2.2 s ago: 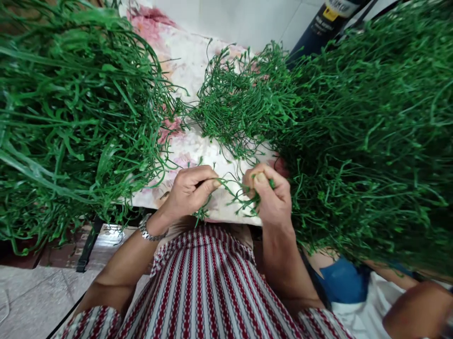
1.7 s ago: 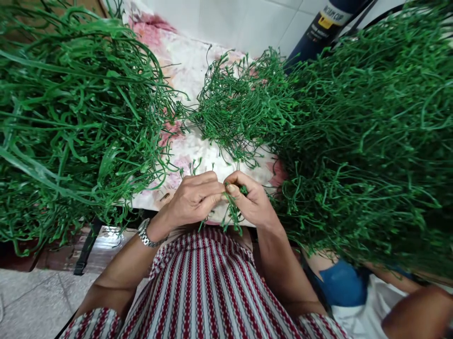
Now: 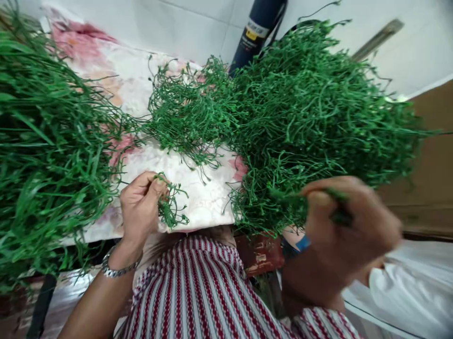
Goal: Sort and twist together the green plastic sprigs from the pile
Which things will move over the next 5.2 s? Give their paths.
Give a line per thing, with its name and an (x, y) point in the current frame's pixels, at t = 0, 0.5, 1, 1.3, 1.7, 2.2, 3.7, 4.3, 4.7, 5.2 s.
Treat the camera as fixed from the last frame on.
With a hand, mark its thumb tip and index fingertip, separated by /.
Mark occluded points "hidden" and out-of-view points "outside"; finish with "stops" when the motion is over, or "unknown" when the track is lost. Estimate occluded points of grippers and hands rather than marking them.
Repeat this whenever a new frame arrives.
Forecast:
tangled cluster of green plastic sprigs: (170, 202) (177, 208) (172, 206) (170, 210) (174, 194) (166, 193) (185, 187) (183, 184) (165, 189) (177, 195)
left hand: (163, 178)/(163, 184) (173, 184)/(172, 188) (173, 180)/(176, 185) (176, 183)/(181, 181) (178, 201)/(177, 204) (150, 196)/(145, 201) (170, 198)/(174, 189) (177, 206)/(181, 199) (161, 184)/(160, 198) (173, 189)/(174, 199)
right hand: (311, 190)/(303, 189) (304, 179)/(327, 148) (229, 223)/(224, 206) (176, 205)/(172, 202) (183, 199)/(182, 202) (202, 180)/(200, 184) (213, 184)/(225, 160) (189, 194)/(188, 174) (170, 224)/(169, 198) (184, 204)/(174, 193)

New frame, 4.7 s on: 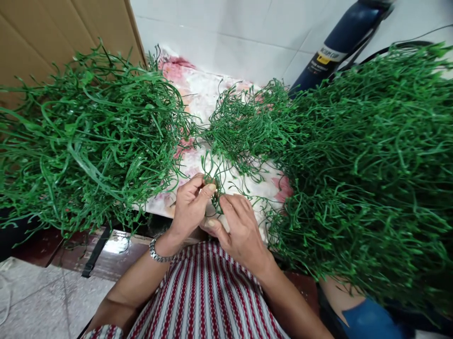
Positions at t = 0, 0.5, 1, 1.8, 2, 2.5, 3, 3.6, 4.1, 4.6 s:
tangled cluster of green plastic sprigs: (214, 188) (224, 197) (228, 206) (229, 225) (229, 226) (222, 231) (221, 232) (215, 232) (222, 222) (224, 219)
left hand: (214, 184)/(209, 195) (222, 191)/(220, 199) (219, 201)/(225, 205) (223, 205)/(226, 207) (224, 206)/(226, 207) (225, 211)/(218, 220) (229, 217)/(218, 228) (225, 216)/(213, 227) (221, 209)/(228, 205) (215, 211)/(229, 187)
right hand: (212, 219)/(215, 197) (228, 207)/(222, 194) (244, 214)/(232, 202) (233, 212)/(227, 199) (232, 211)/(230, 205) (234, 210)/(230, 211) (237, 209)/(233, 216) (223, 221)/(233, 226) (240, 204)/(234, 204) (221, 213)/(223, 202)

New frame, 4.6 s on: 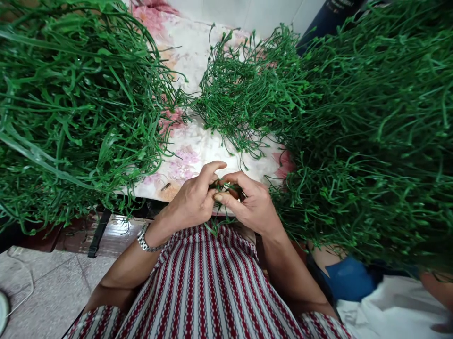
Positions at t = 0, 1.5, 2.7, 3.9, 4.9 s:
tangled cluster of green plastic sprigs: (221, 200) (211, 205) (219, 214) (223, 196) (214, 199)
left hand: (211, 192)/(226, 165) (216, 188)/(217, 190) (222, 201)/(216, 207) (220, 180)/(217, 186) (219, 175)/(218, 174)
right hand: (218, 194)/(220, 182) (226, 182)/(226, 188) (220, 200)/(232, 206) (261, 160)/(254, 169) (220, 186)/(215, 180)

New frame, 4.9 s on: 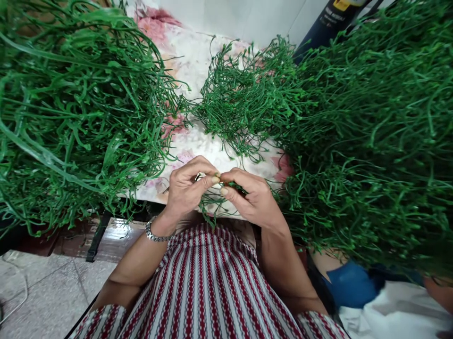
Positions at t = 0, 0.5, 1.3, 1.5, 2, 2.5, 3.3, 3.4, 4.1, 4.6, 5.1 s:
tangled cluster of green plastic sprigs: (214, 202) (213, 198) (207, 203) (206, 203) (204, 211) (213, 195) (213, 199) (210, 196) (212, 189) (214, 189) (216, 193)
left hand: (219, 179)/(218, 177) (216, 178)/(211, 177) (219, 184)/(213, 191) (217, 184)/(209, 194) (215, 190)/(211, 199) (217, 170)/(212, 185) (211, 168)/(214, 183) (210, 163)/(214, 175) (204, 155)/(213, 159) (219, 155)/(235, 146) (215, 165)/(219, 152)
right hand: (220, 189)/(216, 184) (218, 184)/(218, 182) (220, 182)/(215, 181) (215, 186)/(214, 183) (215, 197)/(218, 200) (222, 177)/(218, 176) (219, 181)/(220, 185) (225, 176)/(224, 180) (249, 165)/(249, 176) (216, 177)/(212, 179) (222, 179)/(220, 178)

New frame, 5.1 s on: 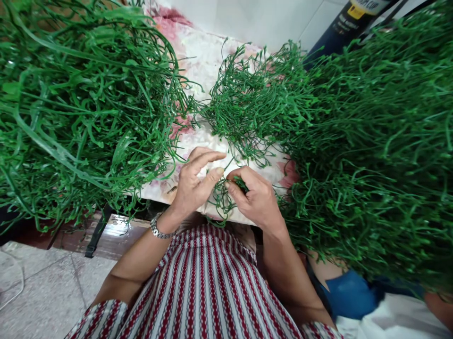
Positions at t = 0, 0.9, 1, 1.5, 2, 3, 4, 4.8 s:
tangled cluster of green plastic sprigs: (223, 197) (222, 199) (219, 203) (211, 208) (213, 204) (211, 211) (212, 203) (207, 221)
left hand: (225, 169)/(229, 156) (216, 186)/(220, 187) (216, 186)/(221, 190) (223, 189)/(216, 198) (224, 181)/(219, 188) (222, 191)/(216, 197) (222, 173)/(219, 179) (227, 209)/(221, 219)
right hand: (230, 183)/(228, 182) (233, 188)/(225, 187) (233, 189)/(224, 186) (224, 191)/(221, 195) (224, 182)/(226, 185) (221, 193)/(222, 194) (233, 173)/(236, 182) (230, 217)/(235, 224)

